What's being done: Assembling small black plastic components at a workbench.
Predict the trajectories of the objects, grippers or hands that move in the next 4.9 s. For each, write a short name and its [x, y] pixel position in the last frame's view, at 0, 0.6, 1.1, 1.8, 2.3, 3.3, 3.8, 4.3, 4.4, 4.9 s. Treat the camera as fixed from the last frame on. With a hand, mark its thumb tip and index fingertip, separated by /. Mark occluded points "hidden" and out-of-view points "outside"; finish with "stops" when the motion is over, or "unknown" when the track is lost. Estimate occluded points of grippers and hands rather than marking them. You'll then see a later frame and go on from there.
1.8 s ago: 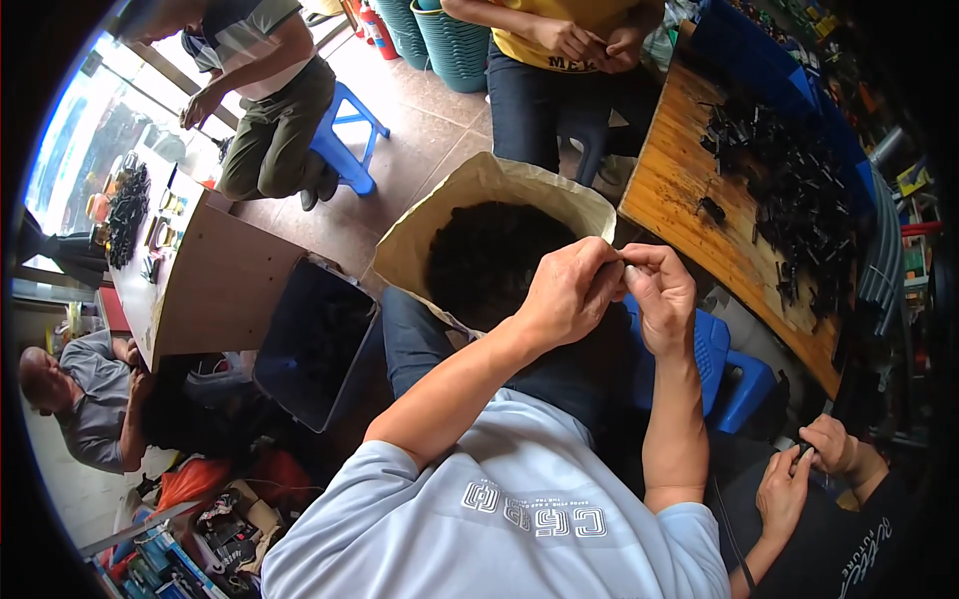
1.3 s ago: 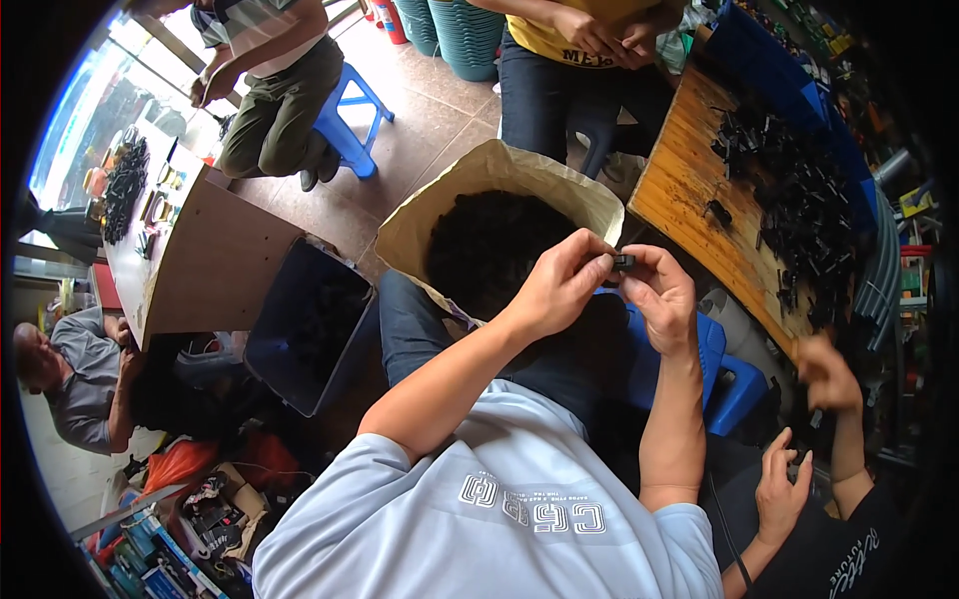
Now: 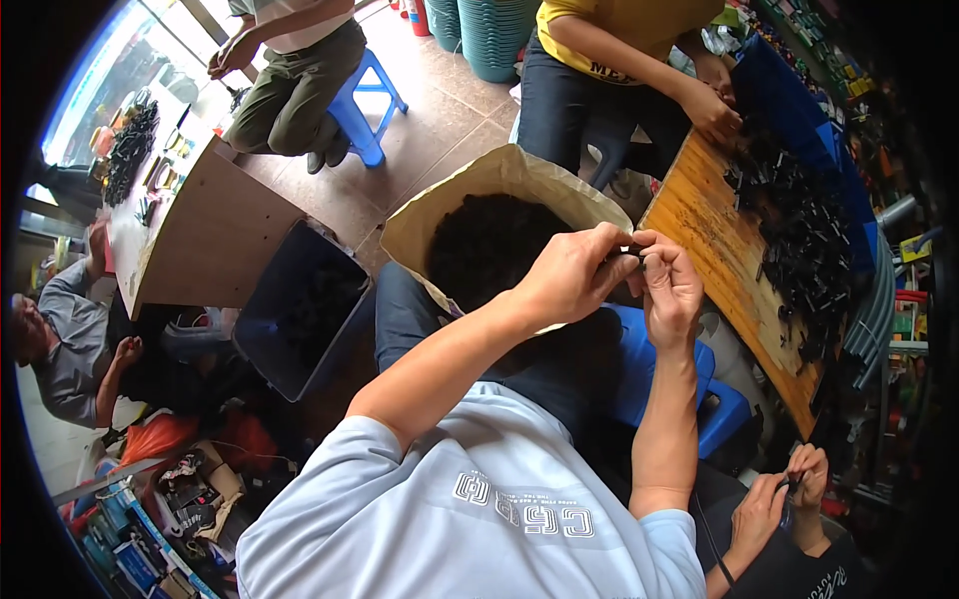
small black plastic clip: [632, 250] [623, 268] [616, 280] [544, 219] [539, 237] hidden hidden hidden hidden hidden
small black plastic clip: hidden hidden hidden [769, 271] [708, 254] [617, 274] [612, 277] [545, 264] [532, 264] [537, 269]
left hand: [633, 266]/[624, 250] [620, 276]/[613, 273] [608, 295]/[613, 281] [545, 221]/[561, 211] [534, 220]/[538, 217] [614, 282]/[607, 280] [605, 295]/[607, 284] [554, 240]/[571, 240] [538, 236]/[553, 238] [548, 245]/[553, 249]
right hand: [649, 258]/[643, 254] [635, 279]/[631, 265] [625, 294]/[619, 288] [767, 271]/[776, 260] [724, 259]/[716, 253] [626, 278]/[619, 268] [620, 290]/[615, 287] [786, 274]/[797, 275] [801, 272]/[815, 277] [777, 273]/[780, 264]

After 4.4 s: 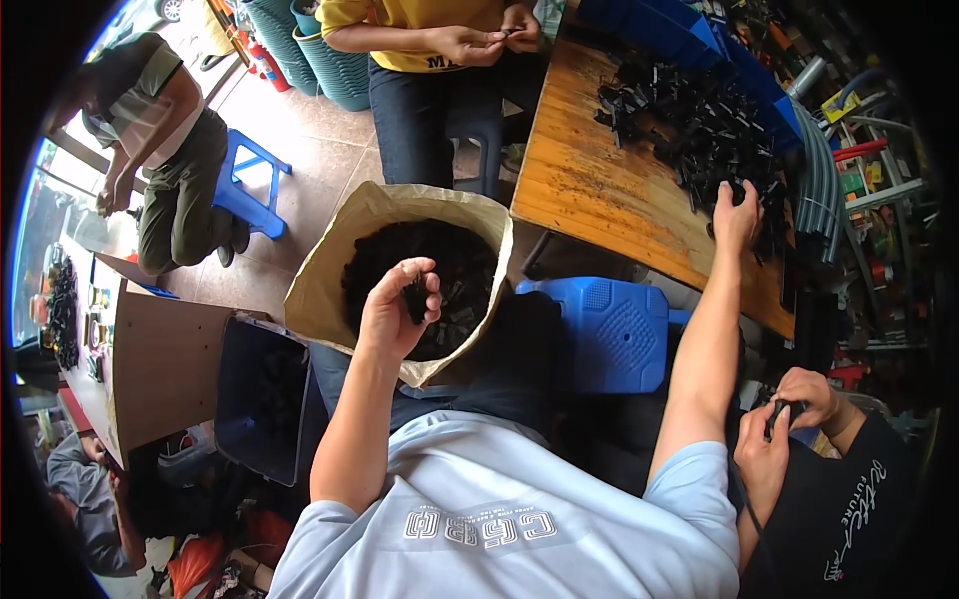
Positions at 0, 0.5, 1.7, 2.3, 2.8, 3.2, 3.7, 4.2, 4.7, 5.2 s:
small black plastic clip: hidden hidden [526, 285] [483, 265] [494, 276] [496, 278] [430, 259] hidden hidden hidden
small black plastic clip: hidden [615, 182] [615, 182] [615, 182] [615, 182] [615, 182] [615, 179] [523, 251] [507, 264] [496, 284]
left hand: [410, 267]/[428, 262] [425, 271]/[433, 272] [521, 308]/[524, 275] [473, 279]/[490, 262] [476, 273]/[489, 291] [493, 288]/[494, 275] [418, 257]/[427, 253] [482, 264]/[489, 244] [504, 275]/[492, 275] [484, 287]/[488, 285]
right hand: [718, 180]/[737, 179] [690, 193]/[691, 182] [528, 295]/[532, 287] [505, 295]/[507, 275] [500, 287]/[506, 272] [507, 281]/[503, 273] [598, 201]/[611, 196] [554, 249]/[547, 236] [521, 268]/[513, 254] [502, 291]/[496, 280]

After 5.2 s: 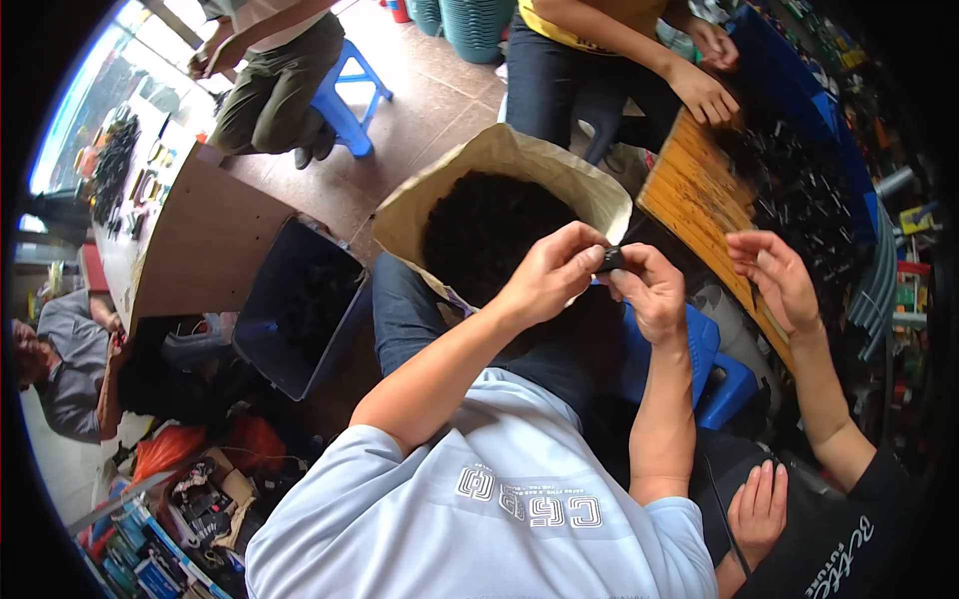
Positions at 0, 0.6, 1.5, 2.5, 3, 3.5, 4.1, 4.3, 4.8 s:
small black plastic clip: [611, 259] [631, 280] [605, 230] [606, 239] [534, 238] hidden hidden hidden hidden
small black plastic clip: hidden hidden hidden hidden [763, 245] [701, 244] [652, 250] [648, 247] [634, 252]
left hand: [606, 256]/[606, 257] [614, 287]/[625, 271] [598, 242]/[593, 226] [589, 259]/[589, 242] [533, 214]/[540, 207] [696, 237]/[680, 222] [639, 250]/[638, 233] [644, 260]/[637, 237] [636, 259]/[626, 253]
right hand: [618, 267]/[615, 255] [657, 287]/[653, 281] [628, 235]/[620, 216] [607, 252]/[603, 247] [754, 238]/[773, 241] [693, 248]/[703, 240] [682, 253]/[674, 238] [673, 254]/[661, 241] [650, 260]/[644, 247]

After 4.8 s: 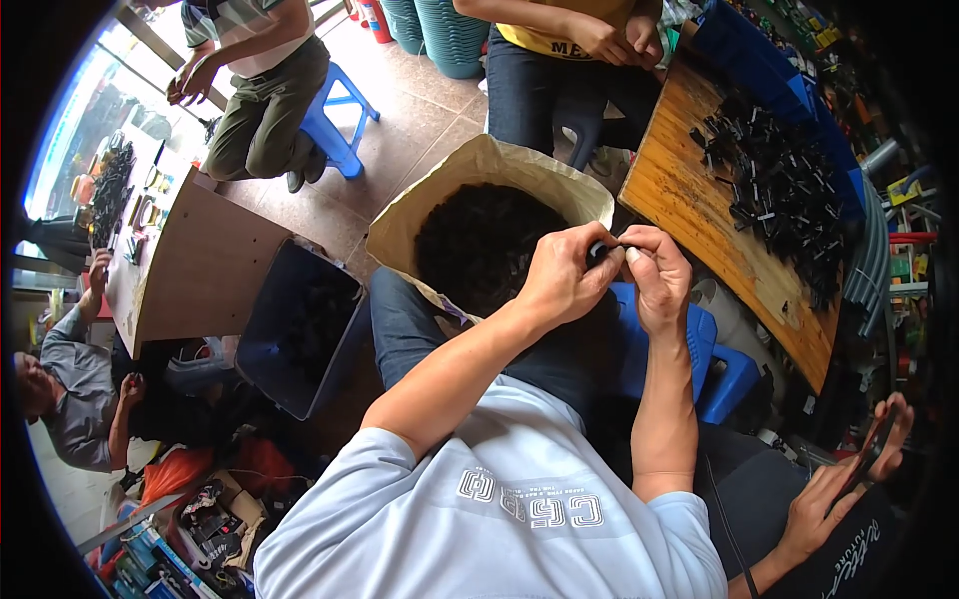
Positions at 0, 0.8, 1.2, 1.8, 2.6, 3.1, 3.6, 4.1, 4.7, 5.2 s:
small black plastic clip: [617, 246] [613, 260] [614, 251] [605, 256] [561, 244] [579, 232] [576, 237] [576, 242] [578, 238] [561, 217]
left hand: [620, 252]/[610, 248] [601, 261]/[608, 250] [587, 268]/[591, 238] [606, 269]/[597, 261] [533, 202]/[545, 238] [574, 260]/[565, 226] [573, 252]/[576, 227] [576, 252]/[574, 236] [571, 251]/[570, 242] [555, 218]/[560, 205]
right hand: [634, 252]/[628, 240] [623, 266]/[618, 262] [632, 249]/[624, 252] [614, 263]/[608, 262] [568, 242]/[572, 242] [592, 241]/[590, 237] [589, 241]/[584, 228] [586, 246]/[579, 229] [581, 245]/[575, 234] [575, 255]/[576, 245]

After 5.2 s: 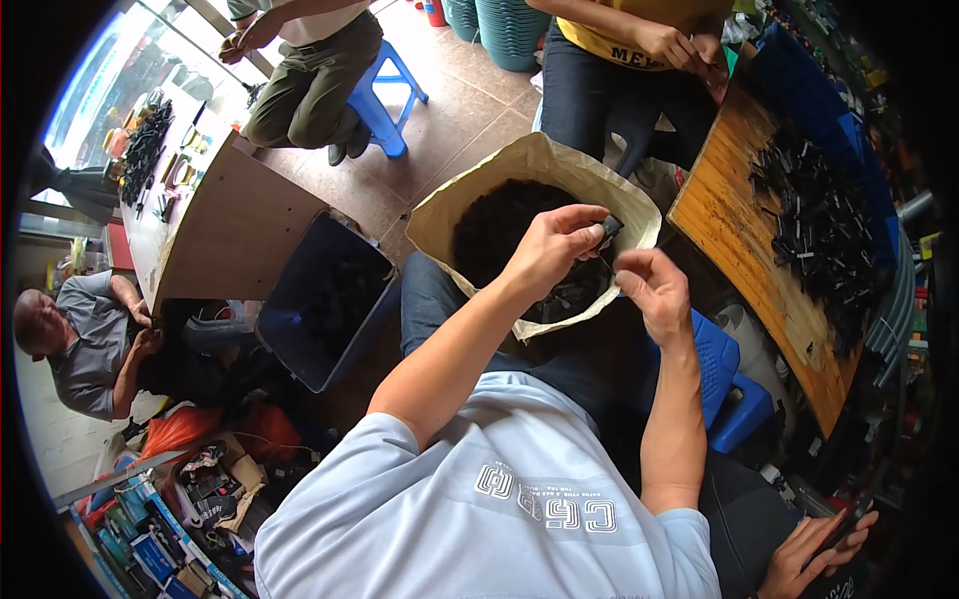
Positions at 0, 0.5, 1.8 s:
small black plastic clip: [610, 228] [621, 266] [663, 259]
left hand: [604, 229]/[609, 215] [621, 282]/[625, 264] [660, 256]/[655, 253]
right hand: [619, 269]/[621, 258] [627, 276]/[623, 277] [653, 284]/[644, 270]

